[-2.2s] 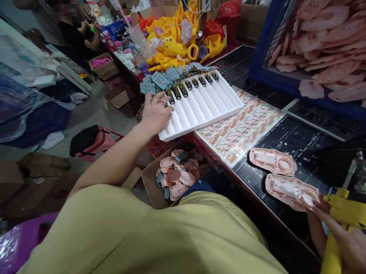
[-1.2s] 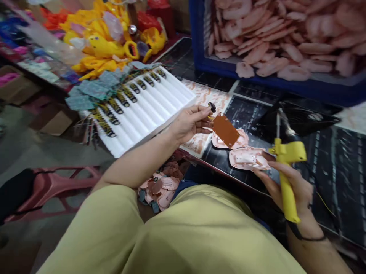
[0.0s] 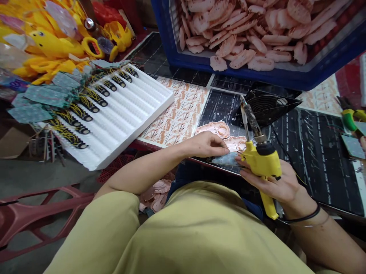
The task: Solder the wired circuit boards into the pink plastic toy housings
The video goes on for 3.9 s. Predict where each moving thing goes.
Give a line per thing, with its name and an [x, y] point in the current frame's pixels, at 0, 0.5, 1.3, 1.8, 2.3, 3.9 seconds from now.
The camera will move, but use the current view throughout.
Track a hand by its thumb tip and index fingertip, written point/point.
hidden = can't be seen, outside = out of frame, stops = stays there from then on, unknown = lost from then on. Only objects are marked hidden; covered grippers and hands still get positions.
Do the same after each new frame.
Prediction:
yellow soldering gun: hidden [254, 158] [238, 126] [275, 158] [255, 158] [258, 149]
pink toy housing: [213, 130] [213, 130] [219, 135] stops
wired circuit board: [224, 159] [220, 153] hidden hidden hidden hidden
left hand: [232, 156]/[225, 157] [216, 119]/[216, 126] [210, 129]/[212, 130] [211, 133]/[212, 135] [212, 133]/[212, 136] [213, 130]/[210, 132]

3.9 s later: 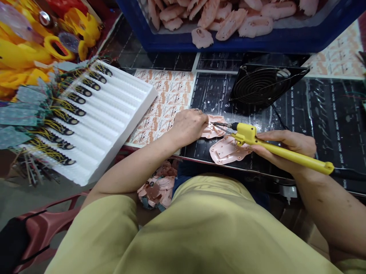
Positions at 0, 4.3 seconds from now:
yellow soldering gun: [254, 140] [261, 166]
left hand: [203, 123]/[202, 125] [220, 174]/[211, 168]
right hand: [249, 146]/[255, 140] [245, 176]/[240, 182]

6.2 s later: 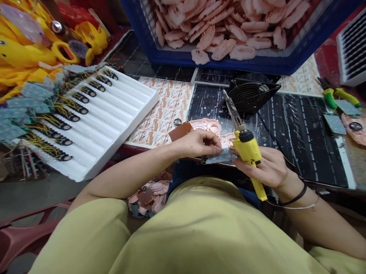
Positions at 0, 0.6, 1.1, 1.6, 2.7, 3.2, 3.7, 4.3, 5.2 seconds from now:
yellow soldering gun: hidden [259, 149] [255, 146] [243, 147] hidden [261, 176] [266, 175] [274, 174] [255, 181]
pink toy housing: [226, 142] [226, 142] [225, 146] [221, 138] [222, 149] stops
wired circuit board: [220, 157] [224, 153] [242, 147] [231, 147] hidden hidden hidden hidden hidden
left hand: [225, 154]/[217, 151] [212, 139]/[210, 140] [206, 145]/[198, 147] [209, 143]/[210, 144] [212, 146]/[211, 149] [213, 146]/[211, 148] [213, 146]/[211, 148] [214, 149]/[213, 149] [212, 149]/[211, 152]

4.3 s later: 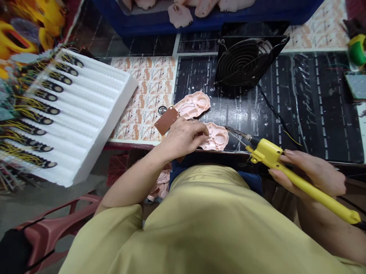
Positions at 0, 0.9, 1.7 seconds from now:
yellow soldering gun: [274, 160] [252, 169] [272, 159]
right hand: [268, 165]/[291, 153] [249, 176]/[256, 177] [264, 164]/[281, 154]

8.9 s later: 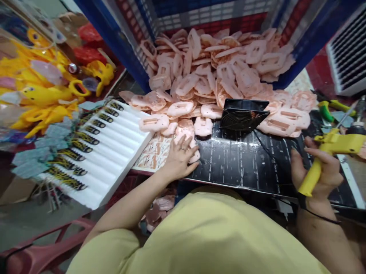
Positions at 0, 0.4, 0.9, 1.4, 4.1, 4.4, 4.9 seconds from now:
yellow soldering gun: [327, 151] [311, 166] [249, 167] [241, 164] hidden [229, 161] [237, 165]
pink toy housing: [190, 150] [189, 157] [212, 165] [222, 166] [220, 173] stops
pink toy housing: hidden [193, 136] [193, 136] [191, 146] [203, 153] stops
wired circuit board: hidden hidden hidden hidden [149, 157] [197, 172] [202, 178]
left hand: [197, 163]/[198, 149] [191, 170]/[193, 159] [188, 163]/[196, 152] [189, 166]/[191, 163] [147, 154]/[148, 147] [200, 168]/[197, 163] [199, 168]/[204, 167]
right hand: [288, 154]/[306, 148] [274, 168]/[284, 167] [231, 176]/[234, 172] [229, 177]/[228, 170] unknown

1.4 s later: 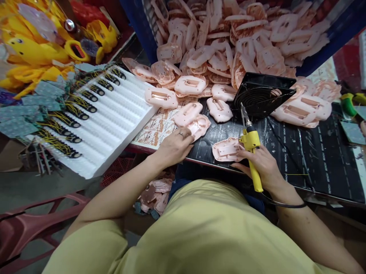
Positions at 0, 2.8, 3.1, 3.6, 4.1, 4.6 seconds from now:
yellow soldering gun: [251, 148] hidden [245, 137] [256, 140] [297, 142] [290, 137]
pink toy housing: [197, 127] [211, 134] stops
wired circuit board: hidden [153, 124] [206, 148] [210, 154] [164, 131] [188, 158]
wired circuit board: hidden hidden hidden hidden [240, 164] [248, 134]
left hand: [194, 145]/[195, 143] [153, 117]/[153, 115] [211, 142]/[205, 141] [209, 143]/[213, 145] [156, 118]/[162, 119] [181, 145]/[184, 149]

